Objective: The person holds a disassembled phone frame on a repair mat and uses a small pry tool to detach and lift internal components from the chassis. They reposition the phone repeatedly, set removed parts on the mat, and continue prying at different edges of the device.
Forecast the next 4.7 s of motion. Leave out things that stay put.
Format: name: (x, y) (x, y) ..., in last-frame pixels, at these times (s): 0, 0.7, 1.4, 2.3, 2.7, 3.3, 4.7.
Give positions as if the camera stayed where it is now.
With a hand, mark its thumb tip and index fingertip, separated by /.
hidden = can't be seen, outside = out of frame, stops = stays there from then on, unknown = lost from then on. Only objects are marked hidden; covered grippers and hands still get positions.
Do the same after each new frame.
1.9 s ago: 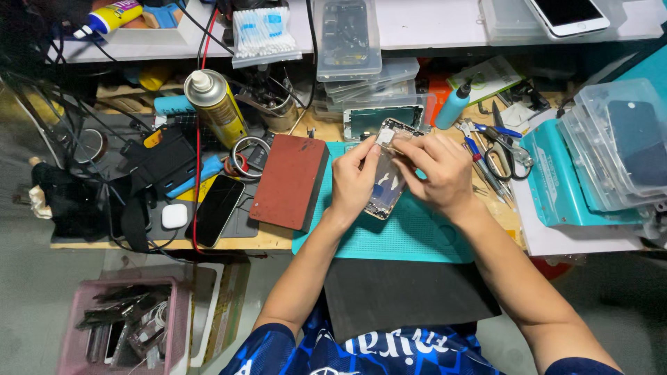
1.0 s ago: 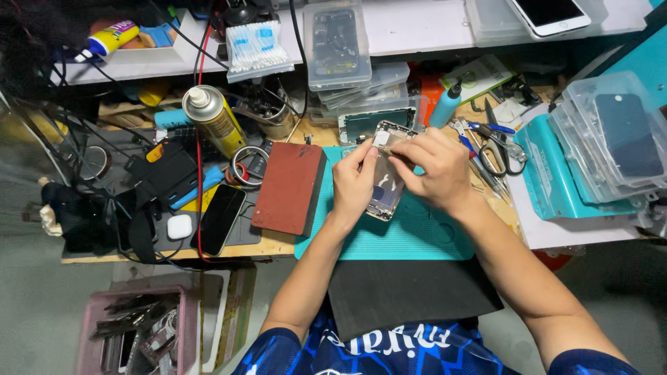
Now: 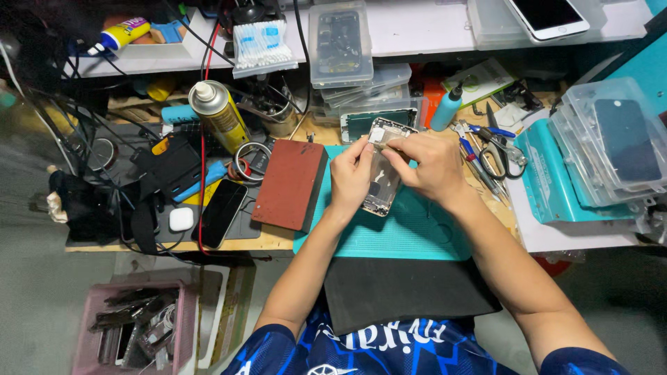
silver phone chassis: (385, 168) (448, 205) (445, 211) (464, 194) (475, 189) (437, 177) (400, 170)
gold-handled pry tool: (401, 154) (476, 194) (472, 201) (497, 184) (518, 176) (512, 169) (472, 157)
left hand: (370, 145)/(374, 132) (429, 180)/(431, 163) (426, 188)/(429, 172) (453, 173)/(459, 160) (463, 165)/(468, 156) (421, 159)/(424, 148) (395, 166)/(410, 155)
right hand: (388, 151)/(391, 145) (459, 193)/(461, 182) (458, 204)/(461, 191) (483, 183)/(489, 172) (506, 177)/(511, 165) (497, 170)/(503, 160) (464, 157)/(463, 157)

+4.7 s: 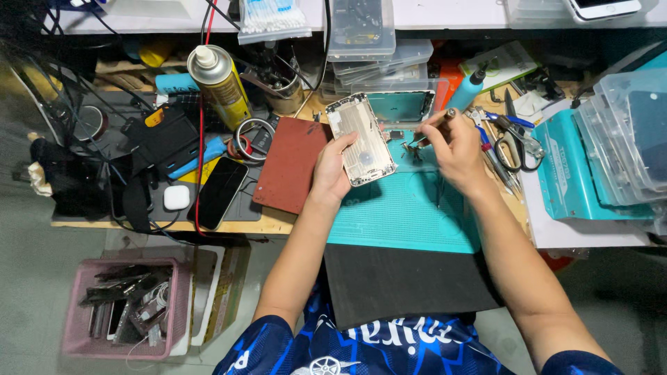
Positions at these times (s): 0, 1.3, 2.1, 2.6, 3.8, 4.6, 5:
silver phone chassis: (361, 140) (386, 143) (362, 123) (381, 116) (392, 124) (401, 118) (411, 111)
gold-handled pry tool: (437, 126) (410, 132) (423, 135) (503, 76) (403, 114) (415, 107) (422, 105)
left hand: (354, 134)/(372, 123) (390, 142)/(395, 137) (358, 121)/(358, 110) (368, 110)/(374, 92) (372, 113)/(378, 109) (382, 106)/(387, 103) (393, 101)/(394, 97)
right hand: (427, 126)/(426, 126) (404, 133)/(409, 132) (411, 142)/(420, 137) (469, 75)/(457, 79) (397, 120)/(402, 111) (410, 113)/(415, 107) (414, 108)/(420, 98)

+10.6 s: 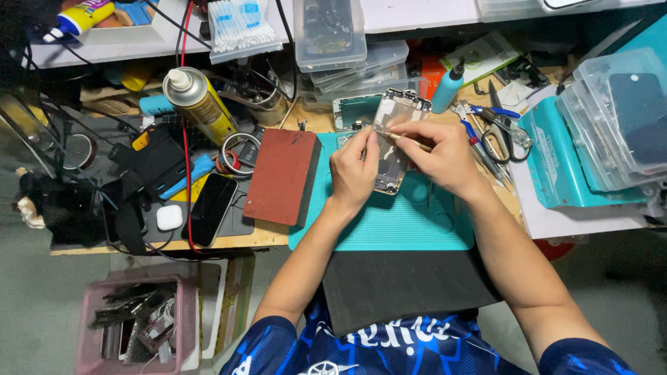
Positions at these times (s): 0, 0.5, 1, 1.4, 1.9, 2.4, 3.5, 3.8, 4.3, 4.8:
silver phone chassis: (393, 142) (370, 139) (325, 134) (303, 141) (331, 145) (378, 138) (397, 140) stops
gold-handled pry tool: (410, 142) (402, 137) (400, 134) (397, 124) (396, 118) (467, 123) (412, 151) stops
left hand: (373, 135)/(376, 126) (348, 137)/(348, 128) (302, 137)/(304, 129) (287, 153)/(288, 132) (313, 153)/(317, 134) (351, 141)/(360, 127) (372, 139)/(377, 129) stops
right hand: (400, 141)/(396, 132) (400, 143)/(392, 139) (408, 133)/(388, 125) (384, 134)/(377, 125) (388, 135)/(392, 140) (442, 122)/(444, 116) (399, 150)/(399, 140) stops

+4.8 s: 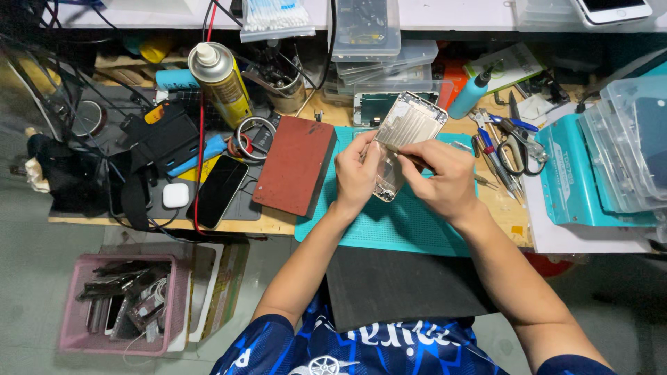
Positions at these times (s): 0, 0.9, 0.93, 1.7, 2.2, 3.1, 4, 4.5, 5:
silver phone chassis: (400, 146) (428, 147) (428, 147) (437, 145) (443, 147) (439, 145) (446, 143) (437, 142) (429, 141)
gold-handled pry tool: (414, 158) (444, 159) (444, 159) (455, 158) (461, 159) (454, 156) (470, 156) (460, 153) (452, 153)
left hand: (376, 143)/(382, 133) (403, 146)/(405, 130) (403, 146)/(405, 130) (411, 145)/(411, 127) (417, 147)/(416, 131) (413, 145)/(418, 130) (420, 146)/(425, 131) (413, 144)/(419, 130) (406, 143)/(411, 128)
right hand: (402, 157)/(402, 148) (432, 156)/(434, 149) (433, 156)/(435, 149) (440, 158)/(442, 145) (446, 157)/(448, 148) (442, 155)/(446, 143) (455, 153)/(455, 143) (448, 152)/(449, 142) (439, 154)/(440, 142)

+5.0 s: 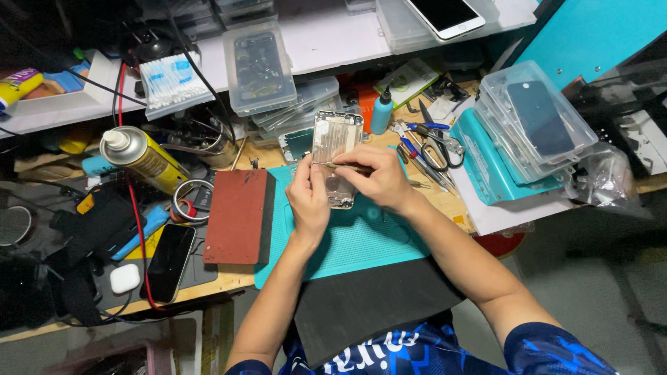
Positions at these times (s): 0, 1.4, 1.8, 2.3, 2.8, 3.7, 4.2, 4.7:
silver phone chassis: (336, 160) (312, 171) (313, 172) (305, 177) (280, 177) (330, 159) (340, 160) (290, 169)
gold-handled pry tool: (351, 167) (328, 177) (331, 179) (351, 159) (363, 144) (332, 173) (338, 168) (355, 173)
left hand: (316, 167)/(318, 153) (301, 185)/(301, 169) (302, 186)/(303, 171) (294, 188)/(294, 174) (275, 190)/(272, 177) (323, 169)/(321, 155) (336, 175)/(332, 155) (297, 185)/(294, 171)
right hand: (341, 170)/(340, 160) (322, 182)/(316, 174) (323, 183)/(318, 178) (352, 162)/(349, 155) (354, 147)/(352, 142) (335, 175)/(327, 166) (340, 168)/(342, 163) (349, 175)/(347, 167)

